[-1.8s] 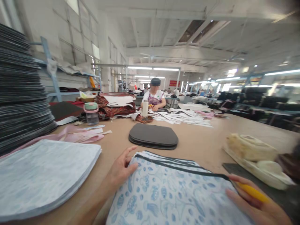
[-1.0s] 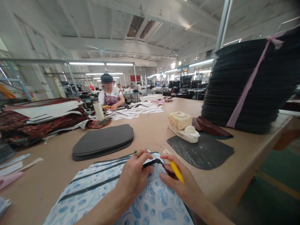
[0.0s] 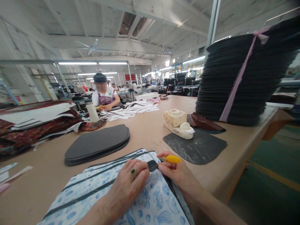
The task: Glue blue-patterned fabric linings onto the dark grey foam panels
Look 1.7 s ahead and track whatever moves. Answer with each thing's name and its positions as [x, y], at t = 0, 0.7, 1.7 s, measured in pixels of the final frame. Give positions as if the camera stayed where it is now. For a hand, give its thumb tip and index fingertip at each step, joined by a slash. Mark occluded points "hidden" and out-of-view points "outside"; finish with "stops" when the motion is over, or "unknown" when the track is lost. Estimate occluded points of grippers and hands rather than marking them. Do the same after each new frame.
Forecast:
blue-patterned fabric lining: [124, 201] [133, 200] [131, 205]

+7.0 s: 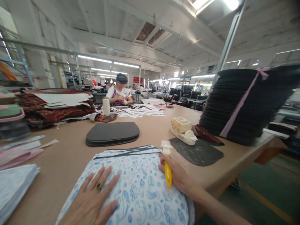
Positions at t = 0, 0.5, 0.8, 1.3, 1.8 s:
yellow-handled glue brush: [167, 167] [130, 188] [158, 171] [141, 167] [155, 168]
left hand: [115, 204]/[121, 179] [102, 193]/[106, 173] [104, 194]/[107, 174] [105, 187]/[107, 168] [110, 181]/[107, 164]
right hand: [161, 165]/[161, 165] [120, 205]/[121, 190] [153, 173]/[153, 170] [136, 171]/[137, 166] [149, 166]/[147, 165]

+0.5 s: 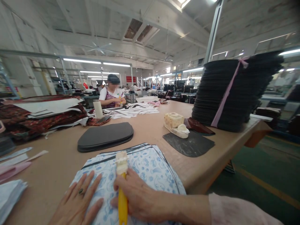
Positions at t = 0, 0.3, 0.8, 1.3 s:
yellow-handled glue brush: [122, 191] [151, 170] [134, 168] [148, 166]
left hand: [97, 200]/[100, 179] [99, 201]/[100, 179] [99, 193]/[101, 173] [103, 186]/[100, 169]
right hand: [113, 209]/[114, 194] [146, 172]/[146, 169] [130, 172]/[130, 167] [142, 166]/[140, 165]

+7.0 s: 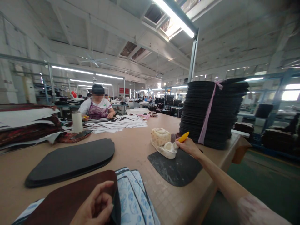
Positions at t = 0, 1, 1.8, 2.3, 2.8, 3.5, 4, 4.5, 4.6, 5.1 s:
yellow-handled glue brush: [181, 139] [185, 152] [188, 155] [198, 152] [194, 155] [145, 184] [145, 185] [139, 170] [142, 163] [175, 166]
brown leather-faced foam panel: [73, 203] [62, 224] outside outside outside outside outside outside outside outside
left hand: [117, 200]/[113, 185] [115, 203]/[114, 186] [114, 204]/[114, 187] [113, 207]/[114, 188] [114, 207]/[114, 186] [113, 208]/[113, 184] [113, 208]/[113, 185] [113, 208]/[112, 184] [113, 208]/[113, 184] [107, 184]/[106, 169]
right hand: [174, 141]/[175, 141] [180, 154]/[177, 154] [180, 154]/[178, 151] [189, 147]/[188, 149] [180, 155]/[179, 156] [125, 194]/[125, 195] [128, 196]/[129, 199] [123, 177]/[125, 177] [126, 169]/[128, 168] [162, 161]/[161, 159]

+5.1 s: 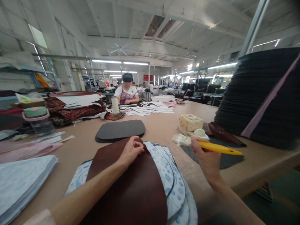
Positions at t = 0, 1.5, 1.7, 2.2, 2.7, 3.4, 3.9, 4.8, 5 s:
yellow-handled glue brush: [207, 146] [204, 153] [205, 153] [202, 174] [191, 173] [180, 159] [184, 162] [179, 142] [195, 138]
brown leather-faced foam panel: [126, 184] [127, 181] [127, 180] [124, 181] [120, 183] [120, 184] [119, 184] [121, 179] [122, 179]
left hand: [145, 147]/[142, 138] [153, 177]/[160, 183] [152, 174]/[157, 181] [149, 174]/[154, 180] [149, 175]/[155, 182] [148, 176]/[154, 181] [147, 176]/[153, 180] [149, 177]/[154, 183] [151, 196]/[162, 205]
right hand: [193, 139]/[192, 138] [192, 146]/[190, 143] [194, 145]/[192, 143] [176, 164]/[175, 162] [171, 174]/[168, 180] [166, 164]/[166, 171] [171, 170]/[174, 175] [166, 144]/[165, 145] [181, 135]/[180, 139]

